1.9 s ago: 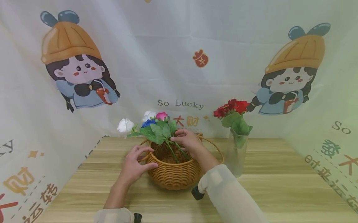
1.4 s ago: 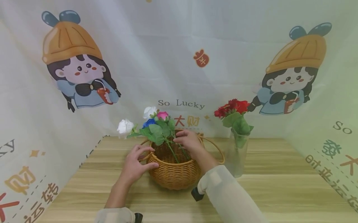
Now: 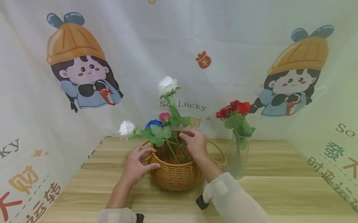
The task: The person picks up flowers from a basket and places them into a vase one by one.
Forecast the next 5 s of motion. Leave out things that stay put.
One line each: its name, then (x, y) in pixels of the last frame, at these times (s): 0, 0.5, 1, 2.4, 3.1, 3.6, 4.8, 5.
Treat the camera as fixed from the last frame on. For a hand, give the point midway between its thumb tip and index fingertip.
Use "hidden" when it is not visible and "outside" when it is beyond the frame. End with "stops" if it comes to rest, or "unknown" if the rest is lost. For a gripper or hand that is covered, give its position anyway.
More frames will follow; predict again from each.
white artificial rose: (168, 87) (180, 76) (201, 61) (268, 28) (266, 43) (261, 60) (250, 96) (248, 96)
right hand: (176, 131) (184, 125) (199, 115) (240, 96) (245, 104) (242, 114) (239, 127) (236, 128)

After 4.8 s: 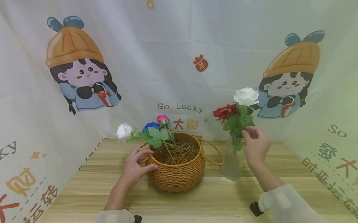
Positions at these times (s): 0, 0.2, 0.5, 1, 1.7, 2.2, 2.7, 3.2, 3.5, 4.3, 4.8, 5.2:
pink artificial rose: (162, 120) (162, 120) (162, 120) (162, 120) (162, 120) (162, 120) (162, 120) (162, 120) (162, 119) (157, 119) (162, 112) (164, 111)
right hand: (236, 128) (233, 130) (226, 132) (213, 134) (194, 131) (177, 132) (172, 133) (172, 137) (172, 139) (170, 141) (169, 139) (170, 138)

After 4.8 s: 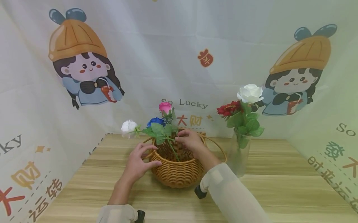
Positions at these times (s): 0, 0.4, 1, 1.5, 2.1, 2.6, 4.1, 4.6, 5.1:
pink artificial rose: (165, 108) (168, 107) (172, 105) (172, 103) (200, 81) (236, 70) (292, 53) (287, 66) (272, 82)
right hand: (172, 135) (173, 134) (175, 133) (177, 133) (190, 118) (211, 109) (253, 97) (251, 102) (244, 114)

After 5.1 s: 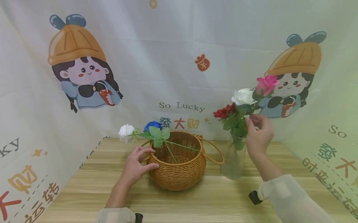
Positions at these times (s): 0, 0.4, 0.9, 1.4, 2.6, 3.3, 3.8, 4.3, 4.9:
pink artificial rose: (266, 85) (258, 93) (253, 99) (248, 100) (249, 111) stops
right hand: (240, 116) (237, 121) (235, 126) (232, 127) (227, 137) (209, 138) (194, 134) (181, 129) (170, 133)

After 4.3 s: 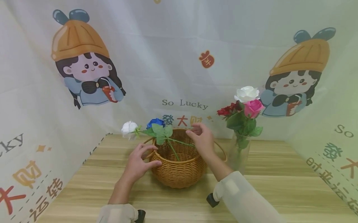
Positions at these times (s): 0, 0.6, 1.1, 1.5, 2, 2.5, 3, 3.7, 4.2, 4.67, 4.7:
white artificial rose: (130, 129) (130, 129) (132, 126) (130, 126) (131, 120) (137, 114) (141, 105) (161, 83) (179, 77) (187, 73) (190, 72)
right hand: (184, 127) (173, 131) (171, 138) (172, 139) (172, 137) (174, 135) (175, 135) (180, 129) stops

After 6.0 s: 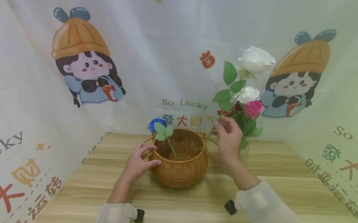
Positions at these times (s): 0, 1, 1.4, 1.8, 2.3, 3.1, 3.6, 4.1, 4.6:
white artificial rose: (255, 62) (283, 53) (283, 52) (282, 43) (298, 39) (294, 59) (298, 77) (299, 88) (290, 85)
right hand: (210, 120) (238, 120) (243, 116) (243, 108) (249, 104) (247, 115) (244, 123) (243, 125) (242, 126)

